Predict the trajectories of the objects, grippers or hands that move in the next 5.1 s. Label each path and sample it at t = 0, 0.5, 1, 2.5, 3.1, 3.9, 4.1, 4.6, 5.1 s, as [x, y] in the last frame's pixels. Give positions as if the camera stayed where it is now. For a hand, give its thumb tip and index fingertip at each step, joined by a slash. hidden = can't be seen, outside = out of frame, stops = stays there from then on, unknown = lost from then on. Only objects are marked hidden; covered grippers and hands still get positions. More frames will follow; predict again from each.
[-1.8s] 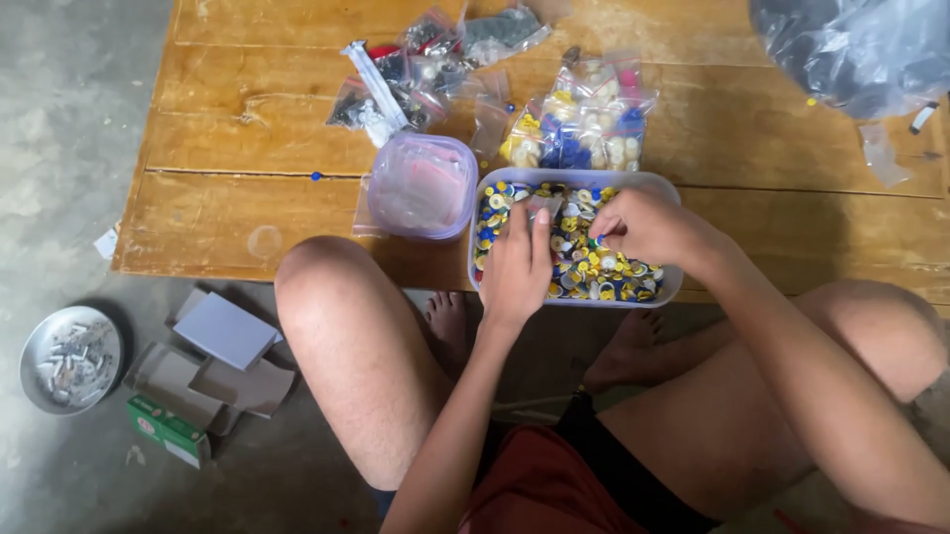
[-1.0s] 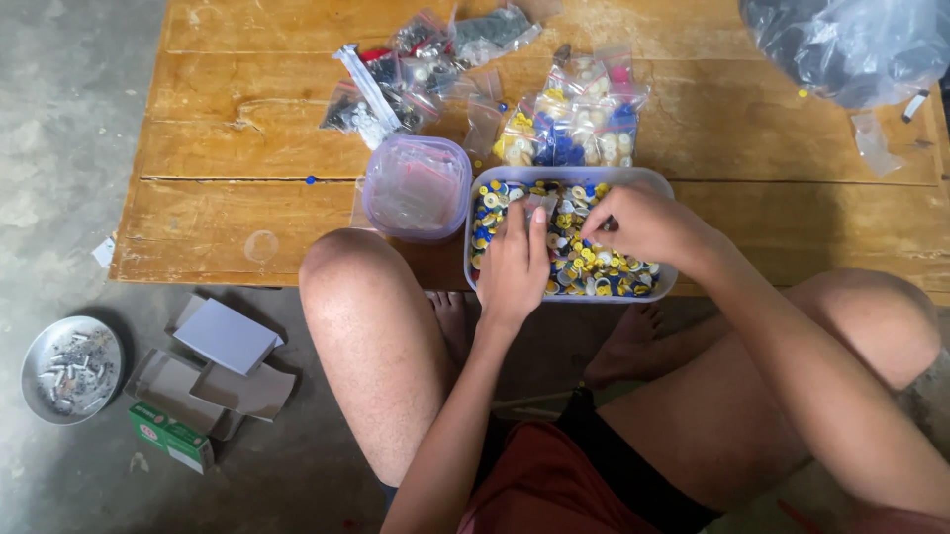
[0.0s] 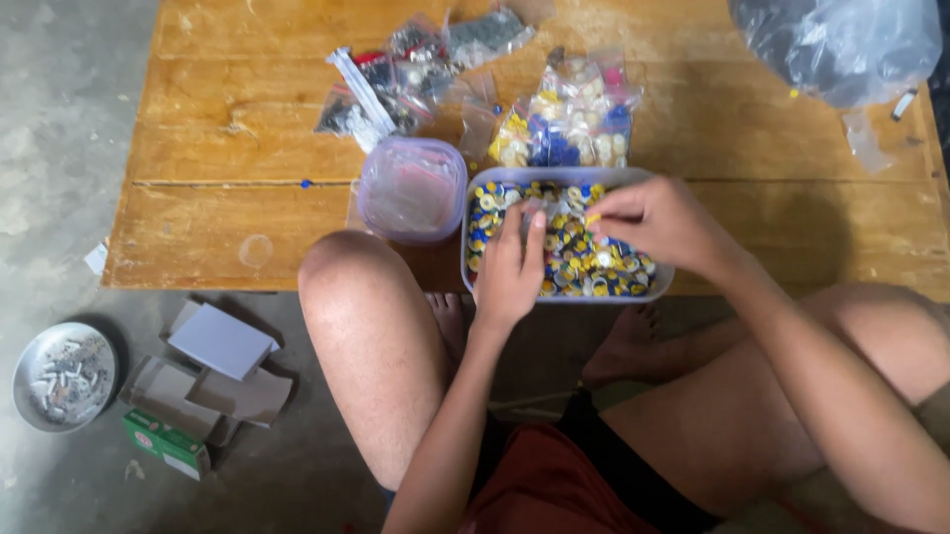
small clear zip bag of yellow buttons: [537, 212] [545, 224] [545, 232] [563, 106] [556, 133] [536, 141] [550, 130] [548, 142] [544, 138]
small yellow button: [592, 220] [581, 208] [555, 215] hidden hidden hidden hidden hidden hidden
left hand: [536, 214]/[539, 209] [554, 226]/[551, 210] [569, 237]/[545, 199] [544, 54]/[580, 79] [538, 93]/[572, 110] [524, 110]/[552, 116] [537, 105]/[563, 113] [537, 104]/[555, 101] [531, 108]/[555, 121]
right hand: [593, 233]/[583, 220] [590, 214]/[575, 202] [562, 212]/[547, 208] [566, 241]/[555, 230] [551, 225]/[552, 216] [589, 230]/[589, 220] [558, 229]/[554, 228] [543, 223]/[553, 230] [554, 209]/[546, 206]

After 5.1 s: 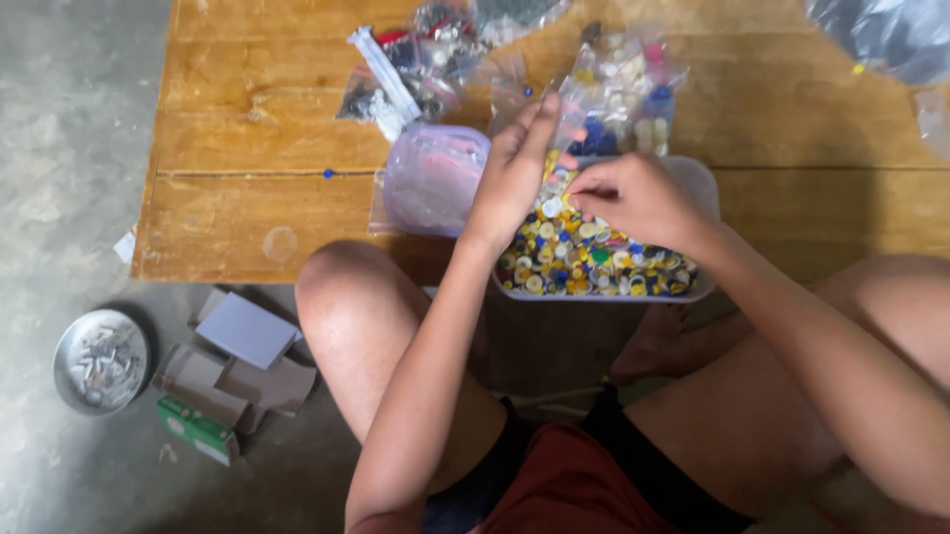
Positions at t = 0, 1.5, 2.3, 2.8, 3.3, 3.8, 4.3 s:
small clear zip bag of yellow buttons: [564, 131] [593, 174] [608, 148] [610, 138] [618, 135] [630, 122] [619, 129]
left hand: [551, 100]/[575, 112] [596, 145]/[616, 128] [621, 172]/[614, 147] [610, 161]/[617, 141] [620, 157]/[619, 138] [644, 133]/[628, 125] [627, 139]/[626, 121]
right hand: [573, 204]/[564, 200] [633, 162]/[623, 143] [636, 146]/[640, 130] [643, 140]/[649, 129] [630, 145]/[647, 121] [647, 122]/[672, 107] [650, 138]/[645, 123]

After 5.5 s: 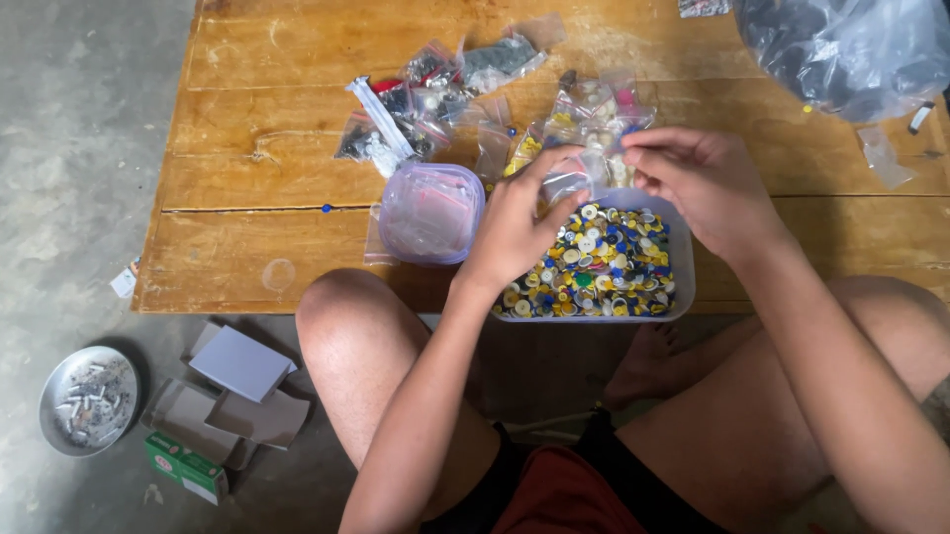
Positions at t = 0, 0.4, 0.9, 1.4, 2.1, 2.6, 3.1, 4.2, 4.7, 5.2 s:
small clear zip bag of yellow buttons: [567, 181] [576, 161] [556, 142] [527, 158] [519, 152] [540, 158] [546, 163] [548, 159] [543, 156] [580, 151]
left hand: [585, 193]/[584, 145] [610, 195]/[571, 129] [567, 137]/[580, 165] [548, 150]/[547, 148] [535, 135]/[545, 147] [546, 128]/[562, 142] [529, 121]/[572, 120] [527, 113]/[572, 124] [531, 120]/[561, 134] [569, 118]/[600, 130]
right hand: [631, 161]/[627, 142] [587, 239]/[584, 228] [530, 274]/[527, 257] [566, 267]/[582, 258] [568, 206]/[551, 200] [590, 213]/[576, 198] [539, 273]/[525, 257] [537, 263]/[532, 247] [574, 237]/[559, 249] [589, 265]/[573, 264]

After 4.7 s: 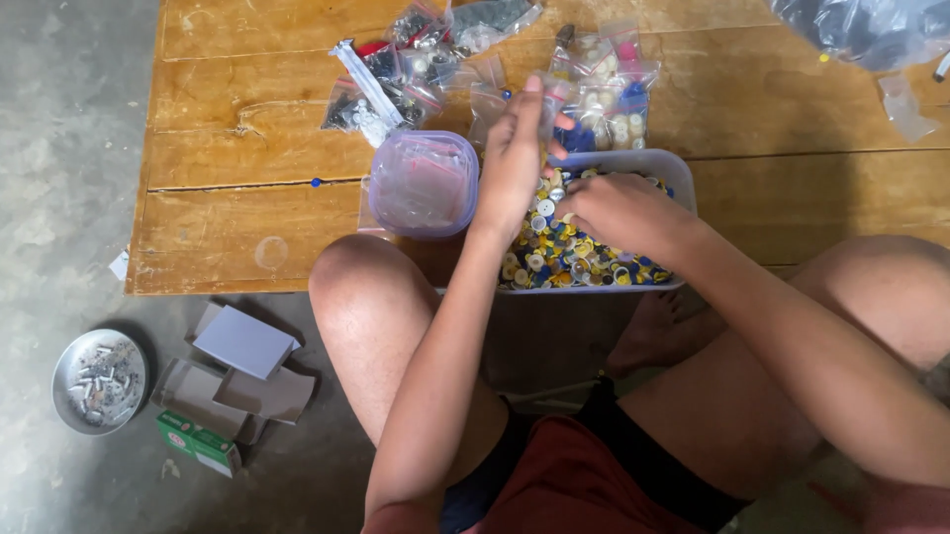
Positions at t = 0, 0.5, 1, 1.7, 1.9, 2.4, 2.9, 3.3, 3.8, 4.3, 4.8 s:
small clear zip bag of yellow buttons: [548, 125] [587, 118] [554, 121] [559, 133] [546, 133] [537, 137] [572, 125] [586, 130] [560, 135] [564, 118] [620, 116]
left hand: [534, 85]/[567, 99] [576, 81]/[609, 94] [551, 95]/[577, 123] [557, 117]/[569, 126] [567, 125]/[567, 115] [532, 114]/[549, 129] [583, 110]/[595, 124] [580, 102]/[612, 112] [549, 105]/[595, 129] [555, 90]/[588, 95] [613, 85]/[641, 92]
right hand: [581, 210]/[565, 224] [597, 240]/[580, 239] [608, 204]/[625, 226] [587, 219]/[577, 228] [580, 221]/[568, 219] [589, 245]/[575, 238] [585, 233]/[592, 236] [636, 125]/[634, 104] [615, 85]/[603, 102] [617, 219]/[638, 232] [609, 217]/[611, 228]

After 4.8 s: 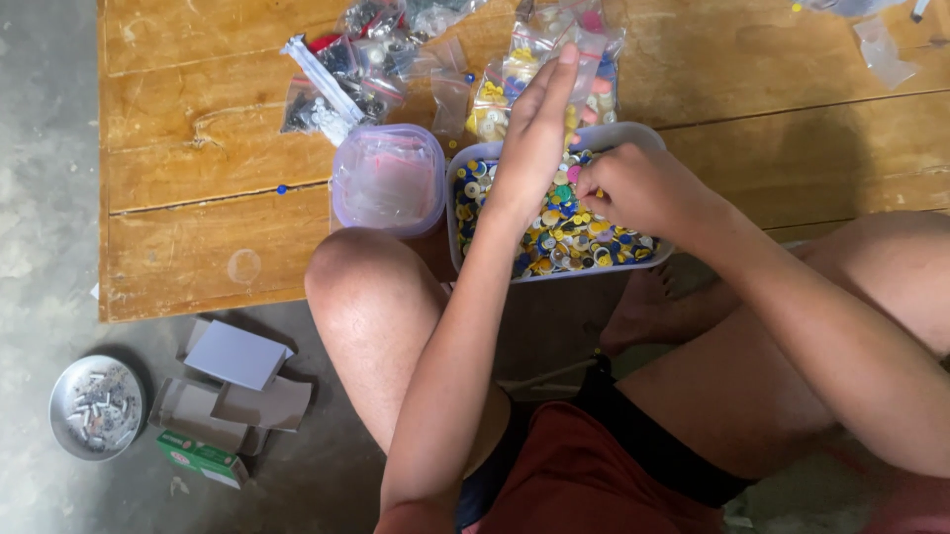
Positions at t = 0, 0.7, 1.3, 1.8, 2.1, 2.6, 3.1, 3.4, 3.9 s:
small clear zip bag of yellow buttons: [580, 86] [592, 74] [573, 72] [547, 112] [555, 90] [577, 95] [606, 83] [599, 86] [558, 92]
small yellow button: hidden hidden [579, 167] [573, 93] [575, 65] [597, 65] [636, 51] [623, 53] [661, 44]
left hand: [568, 53]/[602, 57] [576, 46]/[617, 47] [552, 50]/[582, 65] [534, 80]/[574, 79] [549, 98]/[571, 75] [564, 91]/[591, 78] [602, 73]/[641, 79] [593, 76]/[629, 71] [528, 50]/[603, 67]
right hand: [585, 194]/[588, 204] [597, 211]/[595, 227] [589, 174]/[573, 168] [585, 95]/[568, 84] [586, 72]/[574, 56] [598, 71]/[584, 50] [641, 52]/[638, 35] [623, 55]/[629, 42] [653, 8]/[651, 44]

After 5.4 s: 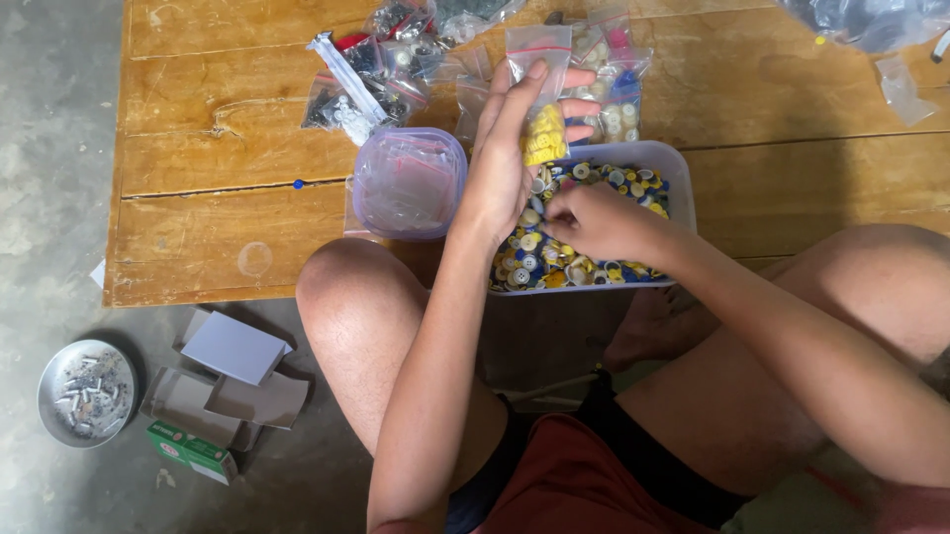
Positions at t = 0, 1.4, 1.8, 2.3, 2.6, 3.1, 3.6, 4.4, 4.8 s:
small clear zip bag of yellow buttons: [542, 98] [532, 107] [534, 106] [558, 99] [597, 64] [572, 132] [584, 136] [596, 135] [586, 137]
small yellow button: hidden hidden hidden hidden hidden [620, 146] [647, 121] [629, 114] [624, 123]
left hand: [540, 70]/[553, 70] [508, 69]/[552, 60] [513, 71]/[557, 59] [542, 52]/[553, 38] [603, 31]/[617, 18] [586, 143]/[578, 97] [612, 153]/[603, 94] [626, 149]/[630, 96] [625, 145]/[628, 99]
right hand: [544, 229]/[557, 244] [575, 213]/[562, 216] [577, 211]/[560, 218] [575, 221]/[562, 226] [572, 221]/[566, 221] [627, 157]/[622, 143] [651, 129]/[653, 113] [651, 113]/[627, 102] [640, 115]/[620, 107]

